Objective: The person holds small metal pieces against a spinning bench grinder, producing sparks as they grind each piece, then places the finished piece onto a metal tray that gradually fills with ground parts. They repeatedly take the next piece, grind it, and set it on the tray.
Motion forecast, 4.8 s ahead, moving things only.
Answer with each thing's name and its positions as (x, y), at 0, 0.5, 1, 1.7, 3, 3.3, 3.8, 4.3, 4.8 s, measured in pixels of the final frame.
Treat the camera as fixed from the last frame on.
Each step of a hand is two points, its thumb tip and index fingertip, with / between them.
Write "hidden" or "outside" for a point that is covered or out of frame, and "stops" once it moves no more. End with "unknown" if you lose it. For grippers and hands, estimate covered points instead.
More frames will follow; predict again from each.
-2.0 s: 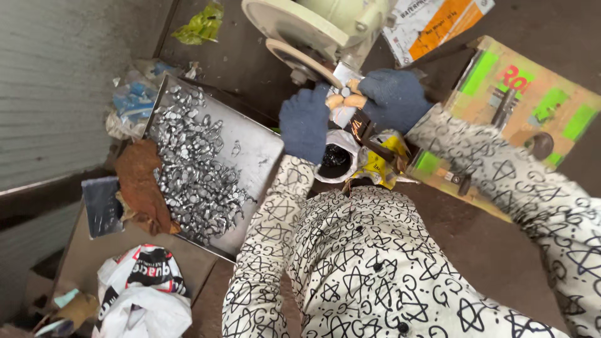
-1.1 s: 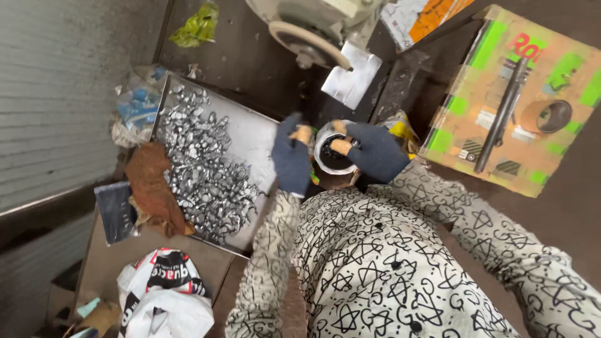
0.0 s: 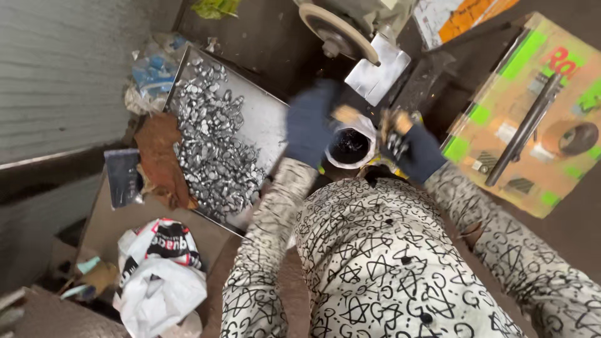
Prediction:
small shiny metal piece: hidden (345, 120) (377, 67) hidden hidden hidden hidden hidden hidden
left hand: (340, 104)/(324, 89) (331, 114)/(327, 100) (358, 78)/(351, 67) (259, 97)/(241, 87) (362, 123)/(355, 97) (269, 124)/(261, 115) (364, 95)/(352, 64) (354, 84)/(347, 64) (337, 106)/(320, 90)
right hand: (402, 114)/(390, 115) (354, 148)/(360, 123) (380, 81)/(388, 66) (365, 142)/(355, 147) (398, 102)/(392, 106) (348, 150)/(344, 150) (388, 94)/(392, 73) (384, 80)/(384, 62) (394, 117)/(384, 122)

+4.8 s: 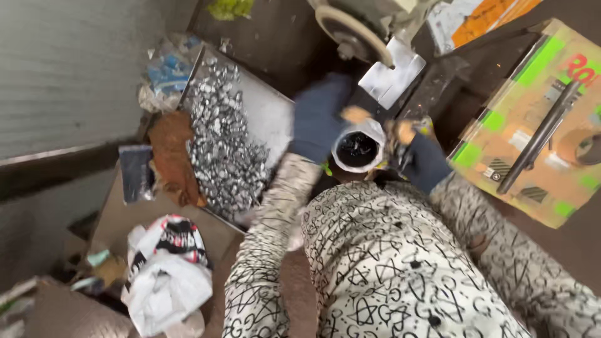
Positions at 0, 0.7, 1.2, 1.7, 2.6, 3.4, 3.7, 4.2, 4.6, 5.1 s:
small shiny metal piece: hidden (387, 91) (385, 72) hidden hidden hidden hidden hidden hidden hidden
left hand: (348, 108)/(333, 92) (373, 104)/(376, 77) (364, 90)/(361, 66) (356, 105)/(338, 90) (375, 86)/(369, 66) (384, 99)/(381, 83) (278, 113)/(263, 95) (322, 137)/(328, 106) (374, 76)/(366, 64) (375, 87)/(378, 63)
right hand: (406, 121)/(395, 126) (387, 108)/(394, 93) (399, 81)/(393, 64) (411, 123)/(398, 123) (391, 93)/(398, 71) (425, 68)/(428, 60) (423, 133)/(390, 132) (368, 160)/(364, 132) (388, 86)/(400, 65) (405, 71)/(398, 53)

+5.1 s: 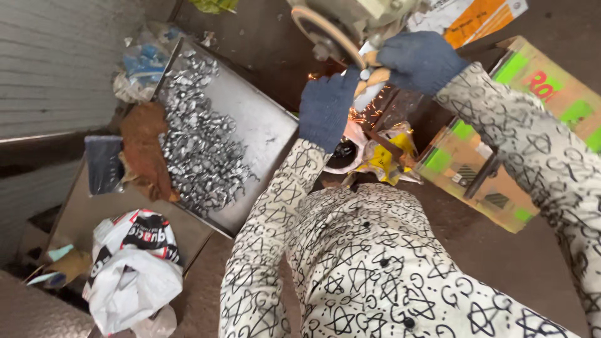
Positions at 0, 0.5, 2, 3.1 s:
left hand: (352, 91)/(355, 68) (249, 127)/(233, 108) (357, 121)/(355, 96) (355, 105)/(360, 101)
right hand: (380, 78)/(373, 60) (350, 148)/(335, 151) (401, 86)/(393, 85) (365, 121)/(365, 107)

